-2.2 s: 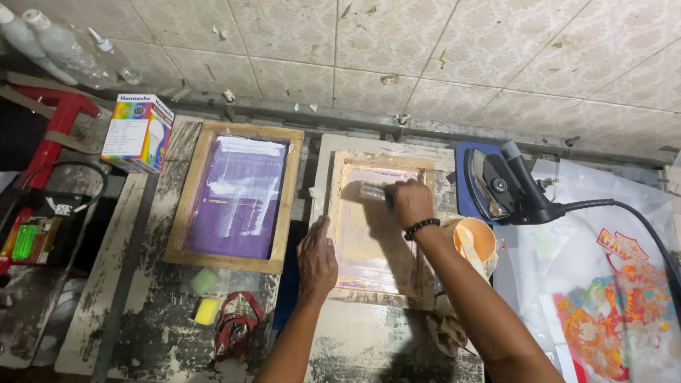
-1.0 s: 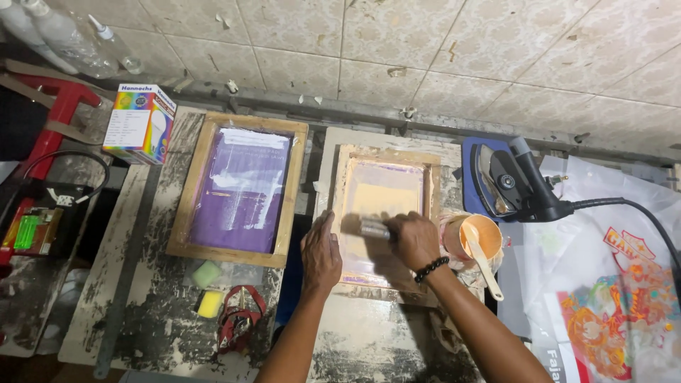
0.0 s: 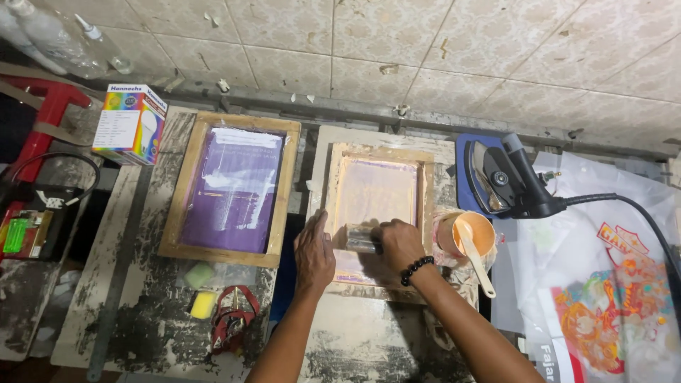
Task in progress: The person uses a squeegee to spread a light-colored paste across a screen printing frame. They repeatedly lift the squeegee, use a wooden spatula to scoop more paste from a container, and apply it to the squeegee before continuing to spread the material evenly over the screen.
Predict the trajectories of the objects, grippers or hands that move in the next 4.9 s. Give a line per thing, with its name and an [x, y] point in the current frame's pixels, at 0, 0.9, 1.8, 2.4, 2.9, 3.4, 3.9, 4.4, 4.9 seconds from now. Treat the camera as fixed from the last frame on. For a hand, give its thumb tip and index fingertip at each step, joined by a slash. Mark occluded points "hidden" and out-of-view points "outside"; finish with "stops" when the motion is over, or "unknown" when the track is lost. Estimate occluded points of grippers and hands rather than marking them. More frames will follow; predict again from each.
dark paste-stained squeegee: [370, 238] [379, 189] [360, 241] [375, 200] [378, 174] [379, 231] [392, 239] [380, 252] [378, 251]
right hand: [381, 252]/[383, 246] [389, 199]/[392, 197] [372, 248]/[371, 250] [380, 210]/[374, 206] [390, 179]/[389, 186] [394, 234]/[393, 239] [396, 250]/[392, 229] [382, 261]/[377, 247] [376, 258]/[375, 244]

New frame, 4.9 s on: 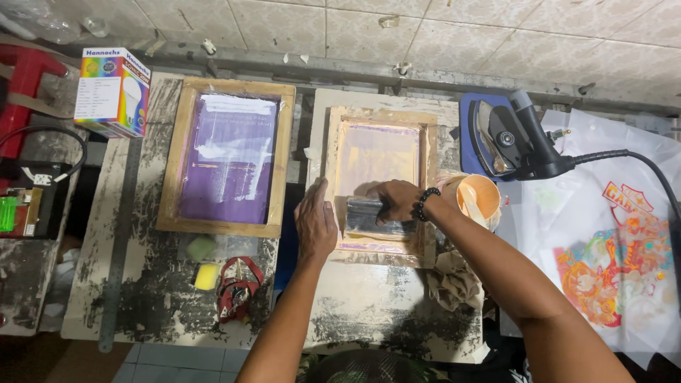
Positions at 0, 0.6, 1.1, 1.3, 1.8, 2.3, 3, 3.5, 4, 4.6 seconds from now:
dark paste-stained squeegee: [378, 217] [378, 164] [382, 154] [383, 161] [386, 178] [384, 181] [385, 182] [380, 180] [377, 186] [378, 228]
left hand: [326, 203]/[326, 180] [325, 202]/[327, 179] [325, 203]/[326, 181] [323, 205]/[325, 182] [349, 217]/[342, 187] [370, 207]/[374, 200] [375, 207]/[378, 195] [378, 202]/[381, 195] [367, 203]/[368, 203] [362, 239]/[366, 237]
right hand: [377, 224]/[375, 210] [377, 168]/[376, 145] [381, 158]/[391, 140] [380, 163]/[399, 151] [380, 174]/[404, 178] [379, 178]/[404, 189] [390, 182]/[405, 187] [397, 184]/[391, 179] [401, 192]/[400, 195] [401, 227]/[400, 227]

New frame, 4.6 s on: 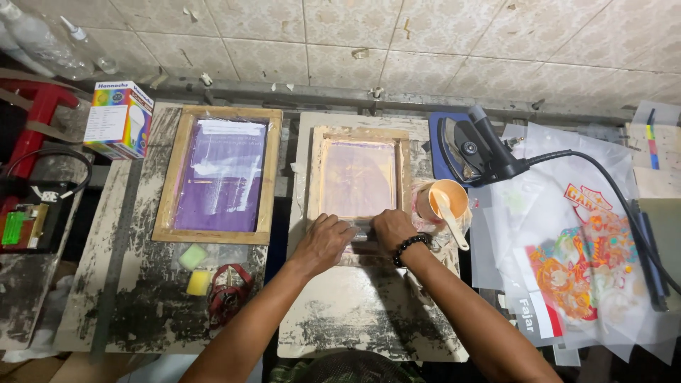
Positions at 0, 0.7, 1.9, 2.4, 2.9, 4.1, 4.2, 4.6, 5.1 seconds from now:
dark paste-stained squeegee: [362, 232] [373, 152] [367, 185] [370, 192] [364, 157] [361, 209] [370, 199] [397, 184] [386, 189]
left hand: [346, 241]/[350, 238] [331, 222]/[332, 205] [337, 227]/[334, 214] [327, 226]/[329, 215] [329, 225]/[330, 214] [300, 231]/[302, 216] [293, 232]/[295, 216] [358, 241]/[357, 231] [366, 218]/[348, 223]
right hand: [383, 231]/[383, 233] [388, 157]/[389, 152] [388, 187]/[383, 191] [390, 202]/[387, 197] [380, 164]/[376, 162] [369, 232]/[372, 226] [376, 224]/[378, 218] [381, 197]/[392, 199] [371, 205]/[378, 214]

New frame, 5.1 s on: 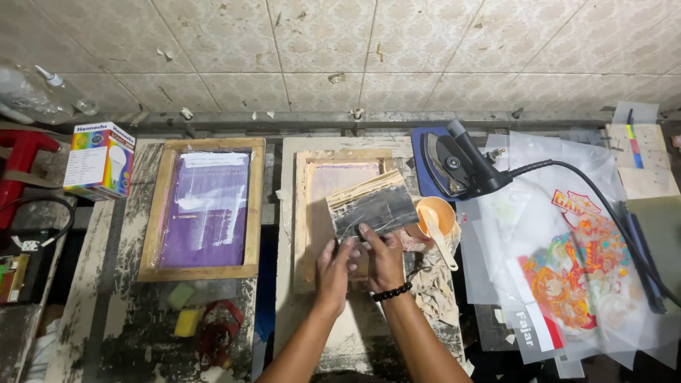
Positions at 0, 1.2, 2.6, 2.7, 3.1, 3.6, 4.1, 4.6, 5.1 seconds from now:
dark paste-stained squeegee: [371, 209] [326, 220] [323, 201] [323, 201] [323, 201] [322, 201] [325, 207] [323, 218] [320, 236]
wooden spatula: [438, 237] [436, 227] [411, 255] [411, 255] [408, 255] [407, 253] [408, 243] [406, 222] [407, 204]
left hand: [353, 240]/[337, 245] [300, 199]/[289, 197] [303, 173]/[290, 169] [303, 173]/[289, 169] [302, 172]/[287, 168] [301, 174]/[287, 168] [301, 178]/[288, 171] [297, 188]/[288, 177] [294, 209]/[301, 199]
right hand: [357, 226]/[365, 235] [441, 252]/[453, 252] [449, 264]/[433, 251] [448, 266]/[432, 252] [443, 266]/[428, 252] [439, 264]/[425, 249] [440, 253]/[424, 240] [438, 235]/[427, 221] [422, 215]/[418, 201]

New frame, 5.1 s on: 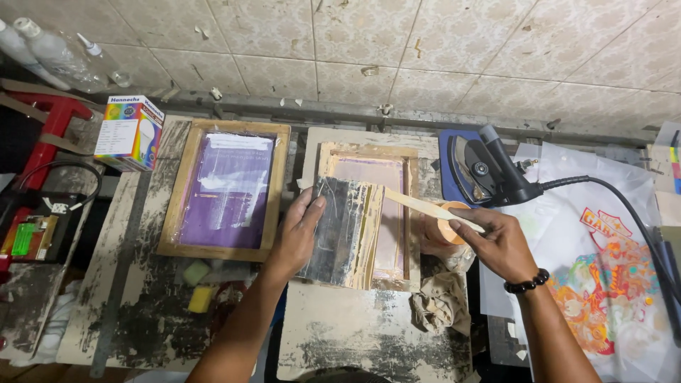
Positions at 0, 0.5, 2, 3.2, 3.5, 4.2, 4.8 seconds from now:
dark paste-stained squeegee: [342, 233] [324, 235] [330, 232] [345, 220] [342, 219] [328, 208] [319, 216]
wooden spatula: [431, 210] [391, 209] [417, 206] [412, 205] [408, 227] [431, 240] [380, 202]
left hand: [320, 203]/[326, 193] [298, 209]/[296, 201] [309, 205]/[297, 197] [324, 191]/[330, 198] [327, 185]/[314, 179] [307, 179]/[294, 175] [295, 195]/[295, 191]
right hand: [449, 223]/[445, 208] [404, 232]/[410, 228] [441, 239]/[435, 243] [449, 231]/[442, 216] [448, 257]/[442, 236] [463, 270]/[454, 258] [389, 245]/[388, 220]

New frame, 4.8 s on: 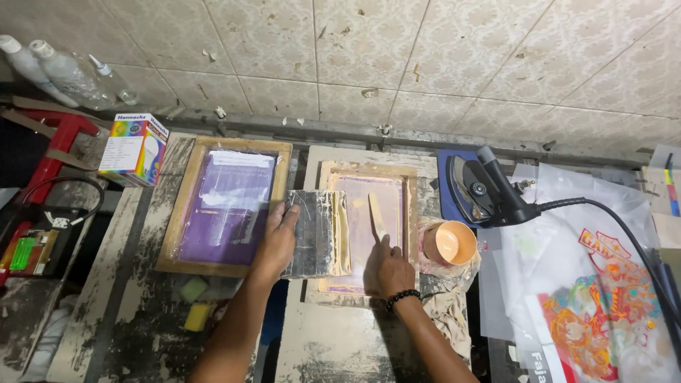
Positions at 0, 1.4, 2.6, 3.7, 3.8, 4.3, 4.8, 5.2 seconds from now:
dark paste-stained squeegee: [317, 234] [358, 244] [364, 241] [353, 238] [352, 238] [349, 237] [343, 235] [319, 220]
wooden spatula: [378, 220] [451, 244] [437, 212] [430, 225] [430, 229] [428, 252] [429, 272] [421, 278]
left hand: [294, 214]/[294, 209] [343, 274]/[343, 265] [365, 267]/[345, 262] [356, 250]/[336, 259] [357, 249]/[337, 257] [353, 247]/[331, 252] [336, 246]/[328, 246] [321, 236]/[304, 231]
right hand: [387, 263]/[386, 238] [481, 279]/[466, 274] [465, 222]/[458, 214] [460, 238]/[451, 227] [460, 243]/[450, 233] [467, 270]/[456, 259] [468, 291]/[454, 280] [455, 292]/[441, 294]

